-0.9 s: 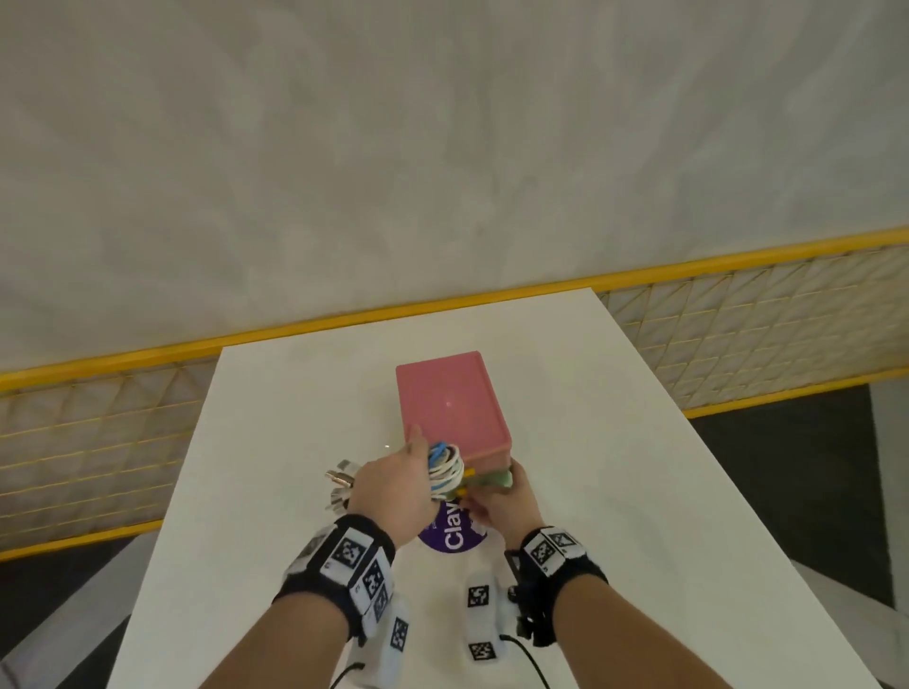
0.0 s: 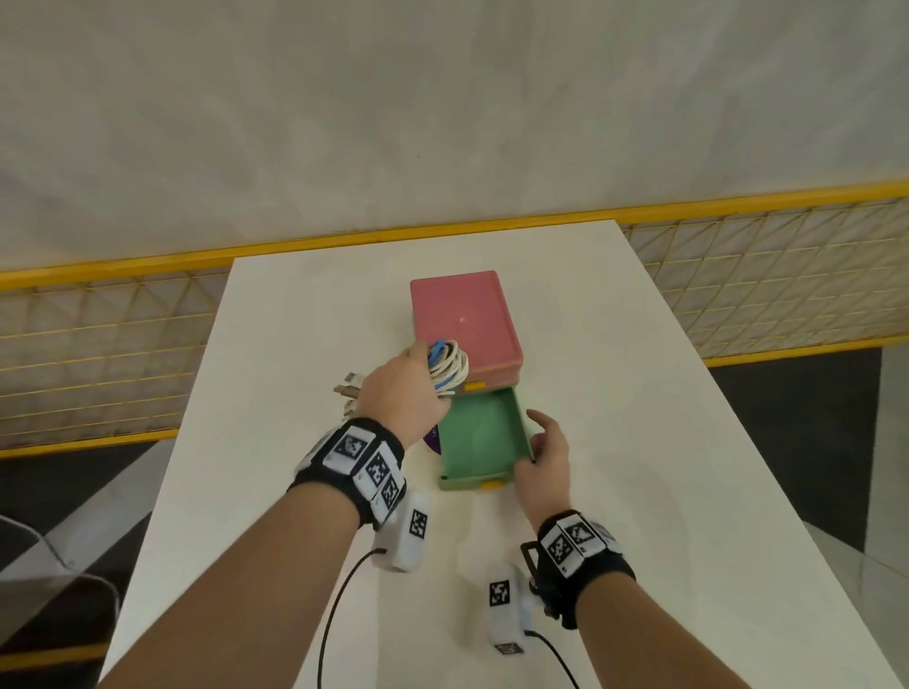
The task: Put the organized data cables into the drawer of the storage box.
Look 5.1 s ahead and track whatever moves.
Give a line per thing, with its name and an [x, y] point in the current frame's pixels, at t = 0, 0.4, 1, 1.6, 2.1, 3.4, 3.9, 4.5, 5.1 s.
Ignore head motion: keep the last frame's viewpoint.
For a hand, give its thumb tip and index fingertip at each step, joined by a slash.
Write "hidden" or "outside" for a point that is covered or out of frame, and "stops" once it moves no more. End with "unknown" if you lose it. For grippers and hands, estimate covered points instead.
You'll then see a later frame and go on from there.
bundle of white and blue data cables: [440, 369] [491, 417] [489, 406] [481, 406] [483, 407] [479, 417] [478, 416] [477, 423] [478, 401]
green plastic drawer with yellow handle: [481, 439] [483, 434] [479, 426] [479, 426] [479, 426] [479, 426] [479, 426] [479, 426] [481, 409]
left hand: [445, 391]/[432, 355] [486, 438]/[477, 430] [487, 429]/[478, 420] [481, 428]/[466, 432] [476, 426]/[462, 410] [477, 457]/[485, 426] [479, 469]/[461, 439] [417, 419]/[434, 376] [427, 406]/[448, 351]
right hand: [527, 468]/[526, 417] [528, 460]/[534, 394] [497, 446]/[497, 401] [501, 448]/[501, 393] [503, 448]/[504, 394] [507, 456]/[483, 428] [492, 484]/[475, 428] [489, 469]/[469, 426] [481, 423]/[464, 401]

